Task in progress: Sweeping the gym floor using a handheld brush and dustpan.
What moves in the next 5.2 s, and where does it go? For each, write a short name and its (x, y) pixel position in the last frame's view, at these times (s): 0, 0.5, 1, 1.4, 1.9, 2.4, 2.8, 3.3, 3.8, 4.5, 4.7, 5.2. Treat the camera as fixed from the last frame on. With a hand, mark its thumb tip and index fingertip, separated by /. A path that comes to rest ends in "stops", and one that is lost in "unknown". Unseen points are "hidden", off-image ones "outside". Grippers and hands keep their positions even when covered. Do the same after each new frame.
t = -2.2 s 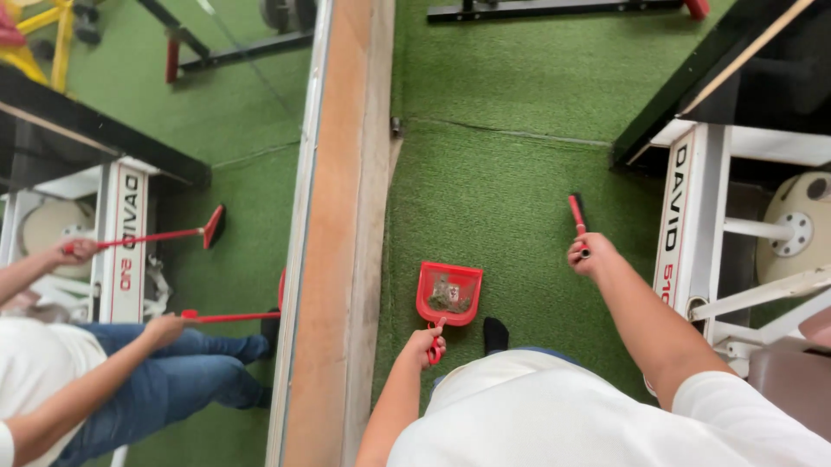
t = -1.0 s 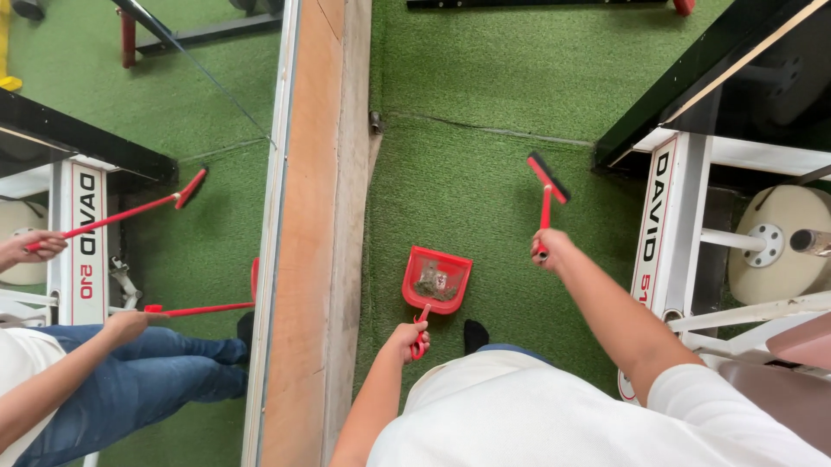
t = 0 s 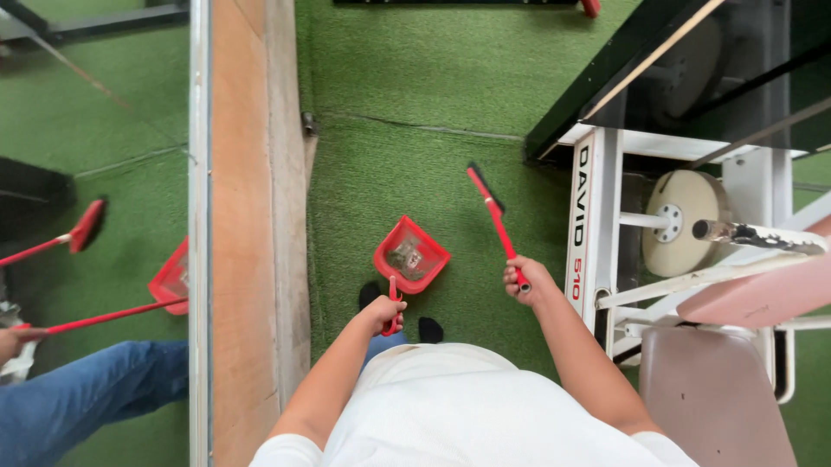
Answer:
red long-handled dustpan: (410, 258) (403, 251) (409, 245) (414, 247) (442, 242) (451, 236) (499, 226) (536, 222) (545, 224) (552, 224) (560, 223) (547, 224)
red long-handled brush: (499, 223) (473, 263) (440, 300) (466, 416) (460, 403) (474, 321) (545, 428) (507, 396) (545, 285) (426, 396) (453, 366) (529, 298)
left hand: (406, 303)/(402, 309) (391, 277)/(390, 278) (399, 269)/(396, 272) (393, 257)/(388, 257) (393, 264)/(385, 261) (410, 250)/(402, 249) (454, 228)/(445, 227) (495, 221)/(484, 216) (508, 222)/(507, 220) (525, 196)/(523, 193) (532, 183)/(527, 184) (514, 210)/(518, 203)
right hand: (507, 261)/(512, 262) (456, 297)/(460, 301) (451, 361)/(449, 367) (458, 455)/(452, 449) (441, 377)/(441, 379) (478, 369)/(475, 375) (530, 461)/(529, 455) (548, 417)/(548, 415) (535, 320)/(533, 320) (420, 392)/(432, 398) (448, 353)/(448, 355) (497, 335)/(494, 329)

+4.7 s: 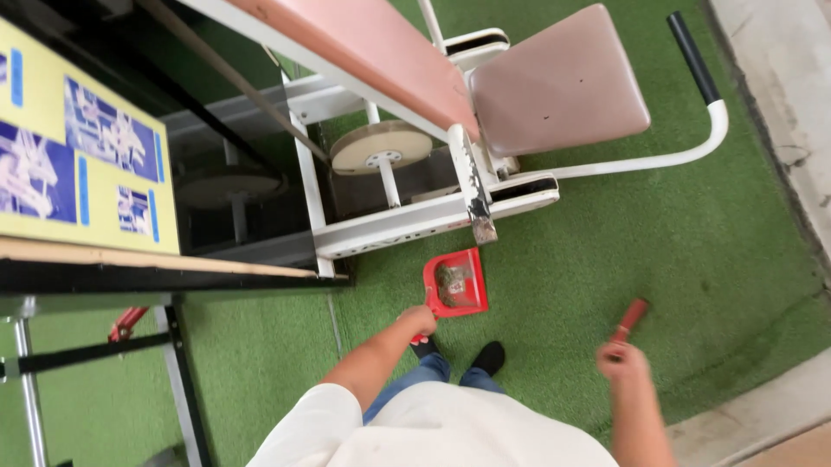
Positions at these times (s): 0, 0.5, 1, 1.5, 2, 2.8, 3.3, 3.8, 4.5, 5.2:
red long-handled dustpan: (454, 285) (454, 292) (442, 323) (425, 335) (424, 333) (448, 302) (435, 314) (404, 353) (376, 365) (367, 366)
red long-handled brush: (626, 330) (545, 296) (658, 278) (491, 337) (551, 312) (554, 258) (475, 284) (459, 308) (415, 281) (402, 342)
left hand: (426, 328)/(428, 331) (454, 329)/(445, 327) (432, 372)/(424, 362) (420, 373)/(416, 366) (435, 367)/(429, 373) (449, 348)/(434, 330) (444, 363)/(445, 373) (411, 385)/(419, 399) (384, 421)/(380, 427) (378, 405)/(377, 415)
right hand: (615, 339)/(617, 338) (602, 322)/(596, 324) (674, 271)/(654, 272) (511, 357)/(518, 361) (632, 320)/(618, 323) (552, 279)/(557, 277) (524, 278)/(523, 276) (493, 345)/(489, 334) (440, 306)/(441, 295) (447, 349)/(447, 331)

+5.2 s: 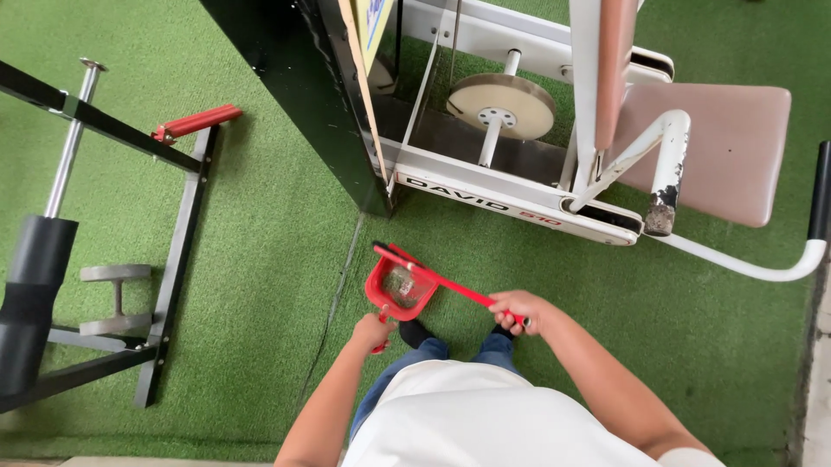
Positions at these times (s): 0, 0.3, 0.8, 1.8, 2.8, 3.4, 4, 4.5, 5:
red long-handled dustpan: (400, 287) (396, 286) (389, 293) (444, 304) (495, 351) (484, 358) (435, 384) (436, 388) (467, 388)
red long-handled brush: (448, 283) (440, 246) (423, 313) (464, 319) (575, 358) (602, 393) (498, 393) (539, 420) (595, 414)
left hand: (394, 326)/(387, 333) (373, 333)/(367, 336) (374, 335)/(367, 341) (427, 350)/(416, 348) (467, 409)/(460, 396) (454, 401)/(446, 392) (421, 426)/(404, 388) (429, 410)/(427, 411) (444, 414)/(440, 421)
right hand: (493, 310)/(492, 296) (460, 283)/(460, 263) (450, 342)/(446, 338) (490, 363)/(491, 347) (552, 392)/(557, 398) (643, 436)/(642, 439) (496, 432)/(505, 437) outside (588, 435)/(589, 440)

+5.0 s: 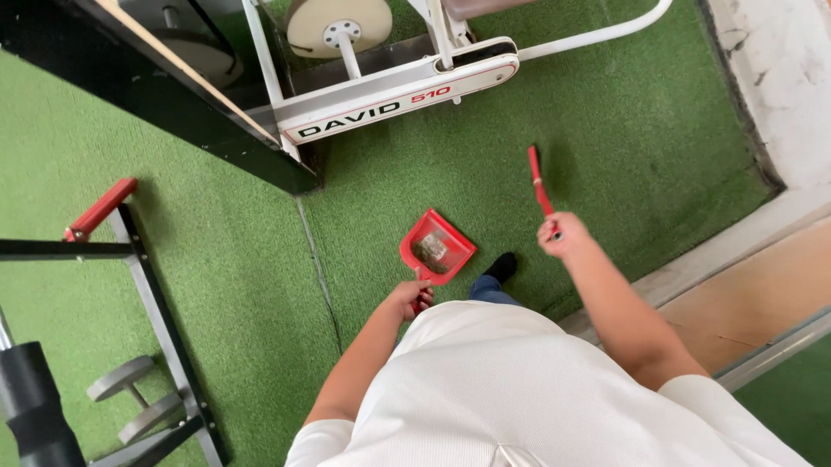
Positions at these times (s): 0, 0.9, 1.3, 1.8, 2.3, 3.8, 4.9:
red long-handled dustpan: (435, 249) (495, 195) (514, 184) (504, 176) (499, 141) (517, 92) (561, 95)
red long-handled brush: (541, 196) (653, 161) (698, 158) (562, 185) (695, 129) (666, 57) (661, 21)
left hand: (430, 281)/(429, 287) (472, 229)/(471, 236) (499, 212)/(498, 218) (500, 203)/(500, 209) (488, 168)/(487, 170) (500, 120)/(497, 123) (550, 129)/(552, 136)
right hand: (546, 217)/(549, 219) (688, 178)/(692, 183) (685, 168)/(691, 163) (585, 193)/(593, 195) (751, 134)/(743, 130) (692, 58)/(696, 61) outside

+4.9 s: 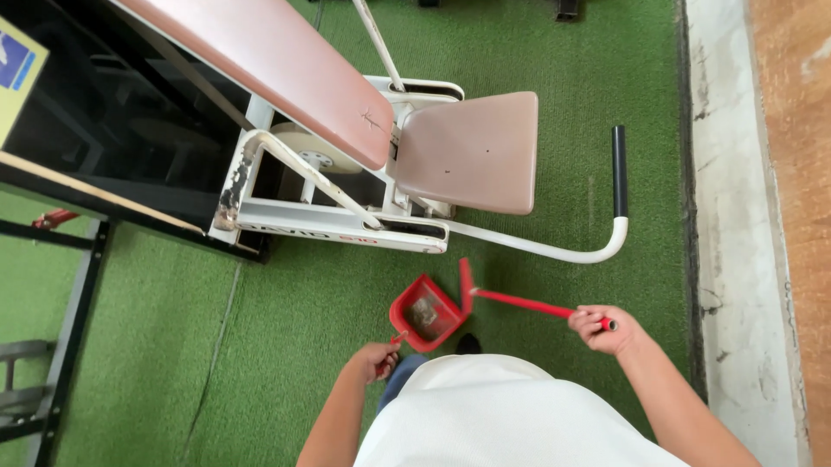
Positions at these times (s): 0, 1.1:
red long-handled dustpan: (425, 317) (403, 343)
red long-handled brush: (522, 302) (470, 364)
left hand: (400, 344)/(393, 353) (396, 369)/(391, 379)
right hand: (584, 308)/(579, 311) (523, 392)/(521, 394)

